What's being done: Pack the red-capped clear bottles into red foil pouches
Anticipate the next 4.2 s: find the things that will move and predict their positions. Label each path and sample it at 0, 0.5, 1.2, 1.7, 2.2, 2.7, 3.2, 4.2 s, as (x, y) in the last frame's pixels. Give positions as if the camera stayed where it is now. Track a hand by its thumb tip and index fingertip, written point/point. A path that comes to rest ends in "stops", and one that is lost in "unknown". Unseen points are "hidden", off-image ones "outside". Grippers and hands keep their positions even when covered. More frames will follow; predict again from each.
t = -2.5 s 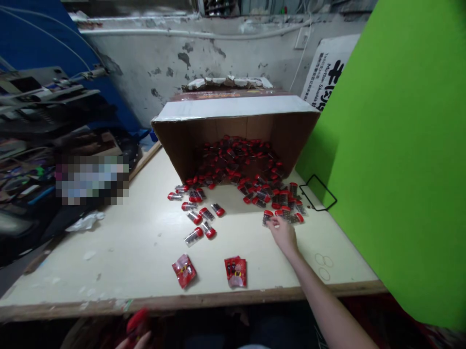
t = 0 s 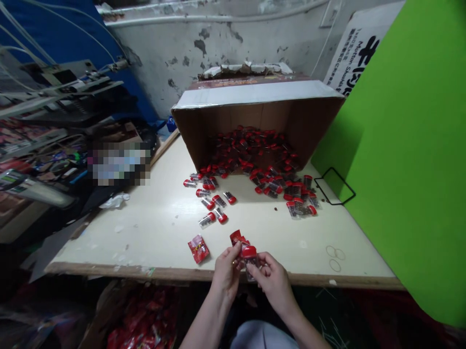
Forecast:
left hand: (240, 243)/(240, 251) (248, 247)/(251, 252) (248, 250)/(253, 257) (250, 251)/(249, 256) (240, 250)/(244, 262) (241, 254)/(247, 266) (244, 250)/(251, 263) (237, 245)/(242, 256)
right hand: (249, 264)/(250, 263) (251, 264)/(252, 261) (249, 260)/(248, 264) (250, 262)/(248, 259) (248, 263)/(246, 271) (249, 259)/(247, 271) (247, 258)/(245, 272) (240, 262)/(240, 265)

